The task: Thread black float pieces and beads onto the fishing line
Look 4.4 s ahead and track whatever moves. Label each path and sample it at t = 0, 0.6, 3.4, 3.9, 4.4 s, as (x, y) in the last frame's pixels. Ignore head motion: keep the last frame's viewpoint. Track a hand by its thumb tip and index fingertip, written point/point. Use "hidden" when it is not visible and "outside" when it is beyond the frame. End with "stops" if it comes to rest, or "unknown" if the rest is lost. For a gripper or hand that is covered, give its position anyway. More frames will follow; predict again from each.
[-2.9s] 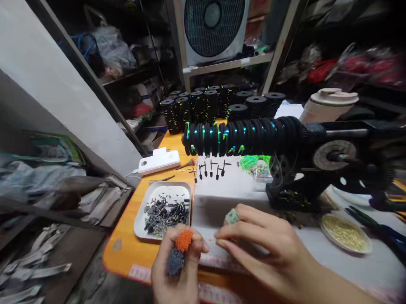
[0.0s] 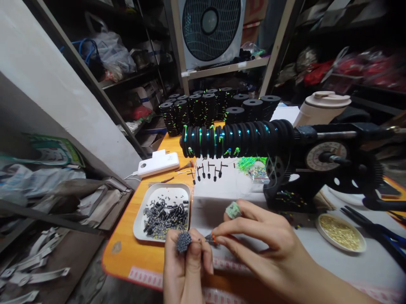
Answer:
gray bead bundle: (183, 242) (183, 243) hidden hidden (136, 264)
right hand: (224, 232)/(214, 240) (227, 237)/(221, 245) (228, 264)/(208, 257) (202, 282)/(196, 271) (224, 259)/(208, 255)

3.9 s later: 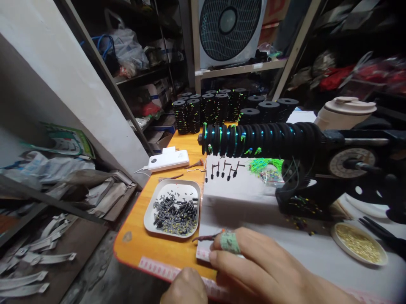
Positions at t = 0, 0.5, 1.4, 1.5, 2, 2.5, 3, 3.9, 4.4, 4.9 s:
gray bead bundle: hidden (149, 254) (178, 201) (185, 218) (193, 225) (193, 226) (191, 230) (202, 260) (201, 242) (200, 227)
black T-shaped float piece: hidden hidden hidden hidden hidden hidden (226, 239) hidden hidden (252, 171)
right hand: (220, 276)/(211, 266) (243, 255)/(224, 251) (252, 241)/(239, 251) (252, 240)/(241, 252) (254, 250)/(255, 268) (255, 253)/(266, 271) (240, 246)/(227, 236) (241, 251)/(232, 260) (248, 215)/(225, 192) (241, 243)/(233, 256)

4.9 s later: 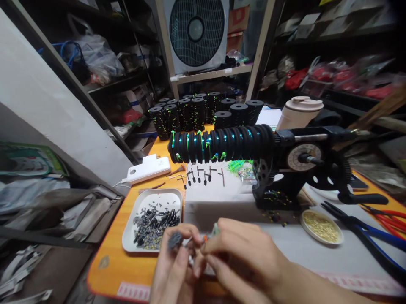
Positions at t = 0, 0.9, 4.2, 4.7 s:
orange bead bundle on wire loops: (204, 240) (204, 240) (204, 240) (194, 237)
gray bead bundle: (175, 241) (176, 255) hidden (174, 250)
left hand: (190, 240)/(192, 241) (186, 245)/(191, 258) unknown
right hand: (214, 252)/(207, 267) (211, 237)/(204, 250) (224, 272)/(220, 273) (226, 239)/(219, 250)

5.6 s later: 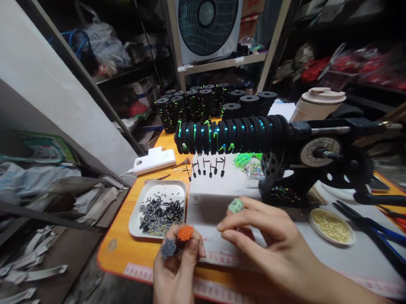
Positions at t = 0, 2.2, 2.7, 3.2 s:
orange bead bundle on wire loops: (185, 233) hidden hidden (158, 239)
gray bead bundle: (168, 249) hidden hidden (144, 267)
right hand: (225, 228)/(220, 238) (235, 225)/(220, 239) (223, 241)/(216, 251) (237, 237)/(235, 252)

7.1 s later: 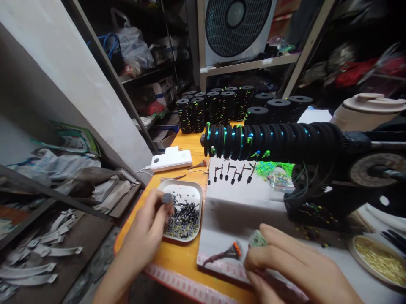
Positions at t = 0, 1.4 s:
gray bead bundle: (167, 199) (207, 233)
left hand: (171, 202)/(173, 210) (257, 258)/(235, 254)
right hand: (255, 256)/(249, 277) (269, 260)/(280, 281)

